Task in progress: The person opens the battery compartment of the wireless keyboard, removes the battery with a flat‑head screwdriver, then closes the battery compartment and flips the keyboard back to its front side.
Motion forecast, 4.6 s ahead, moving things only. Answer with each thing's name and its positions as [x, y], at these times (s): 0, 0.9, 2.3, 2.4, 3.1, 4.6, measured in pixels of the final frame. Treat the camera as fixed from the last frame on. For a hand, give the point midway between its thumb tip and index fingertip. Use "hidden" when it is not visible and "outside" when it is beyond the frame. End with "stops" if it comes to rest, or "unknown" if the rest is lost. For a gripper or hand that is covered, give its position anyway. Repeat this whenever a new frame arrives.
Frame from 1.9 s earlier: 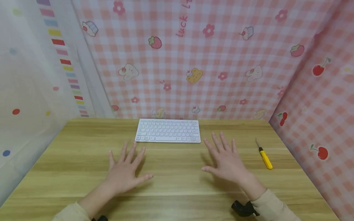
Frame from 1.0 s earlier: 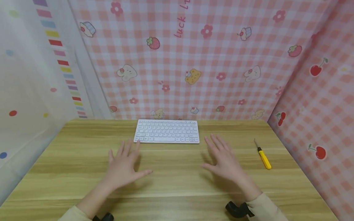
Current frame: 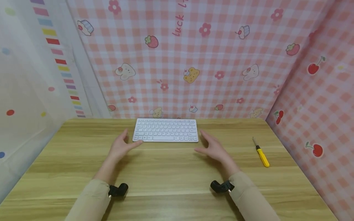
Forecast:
white wireless keyboard: [165, 130] [167, 133] [173, 152] [174, 153] [176, 158] [175, 161]
left hand: [136, 133] [142, 138] [140, 156] [140, 157] [141, 162] [157, 149]
right hand: [196, 138] [193, 136] [204, 152] [205, 154] [208, 160] [208, 162]

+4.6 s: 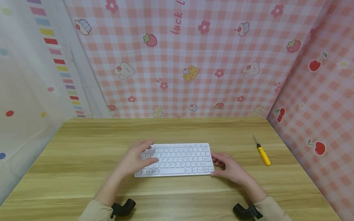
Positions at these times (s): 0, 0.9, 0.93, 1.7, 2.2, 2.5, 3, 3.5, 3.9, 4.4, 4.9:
white wireless keyboard: [175, 160] [175, 160] [175, 160] [175, 160] [175, 160] [177, 157] [183, 149] [184, 144] [182, 140] [184, 137] [191, 134]
left hand: [157, 149] [200, 158] [201, 158] [207, 158] [208, 157] [210, 152] [213, 137] [209, 126] [202, 121] [194, 115] [191, 112]
right hand: [208, 161] [210, 160] [210, 160] [218, 155] [219, 154] [218, 152] [215, 152] [210, 152] [208, 150] [204, 149] [202, 150]

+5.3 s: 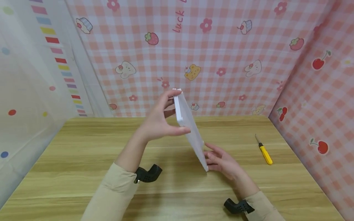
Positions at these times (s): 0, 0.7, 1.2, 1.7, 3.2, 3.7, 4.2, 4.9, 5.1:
white wireless keyboard: [191, 130] [185, 138] [183, 144] [181, 150] [176, 162] stops
small white battery cover: hidden hidden [209, 133] [206, 135] [200, 147] stops
left hand: [183, 111] [158, 125] [151, 138] [145, 147] [143, 160] [143, 160] [144, 161] [144, 158] [145, 152]
right hand: [205, 147] [214, 146] [217, 143] [215, 145] [209, 154] stops

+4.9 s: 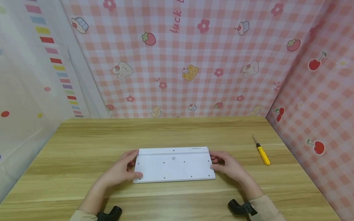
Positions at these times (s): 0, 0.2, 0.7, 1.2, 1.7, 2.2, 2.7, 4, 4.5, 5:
small white battery cover: [199, 149] [198, 149] [198, 149] [198, 149] [198, 149] [197, 149] [197, 149] [198, 150] [201, 146] [218, 143]
left hand: [142, 159] [143, 153] [162, 145] [172, 144] [173, 149] stops
right hand: [208, 157] [207, 156] [205, 150] [199, 146] [196, 147] [196, 148] [195, 148] [195, 146] [199, 142] [215, 140]

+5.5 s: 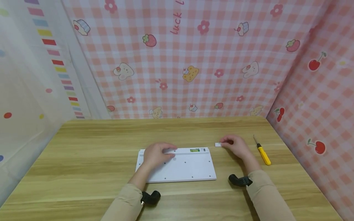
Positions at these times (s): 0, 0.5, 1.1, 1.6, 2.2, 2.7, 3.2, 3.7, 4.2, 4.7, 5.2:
yellow-handled screwdriver: [262, 152] [262, 152] [262, 152] [262, 152] [262, 151] [259, 151] [260, 149] [253, 146] [236, 144] [220, 140] [212, 140]
right hand: [218, 141] [221, 138] [235, 139] [256, 141] [257, 149] [257, 152] [260, 150] [255, 146] [239, 141] [224, 134] [214, 133]

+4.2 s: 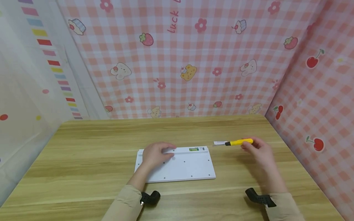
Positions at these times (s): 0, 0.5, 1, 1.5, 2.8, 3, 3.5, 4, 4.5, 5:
yellow-handled screwdriver: [235, 143] [219, 139] [211, 139] [206, 138] [210, 139] [213, 138] [215, 140] stops
right hand: [238, 139] [223, 132] [213, 132] [205, 131] [211, 131] [214, 131] [218, 132] stops

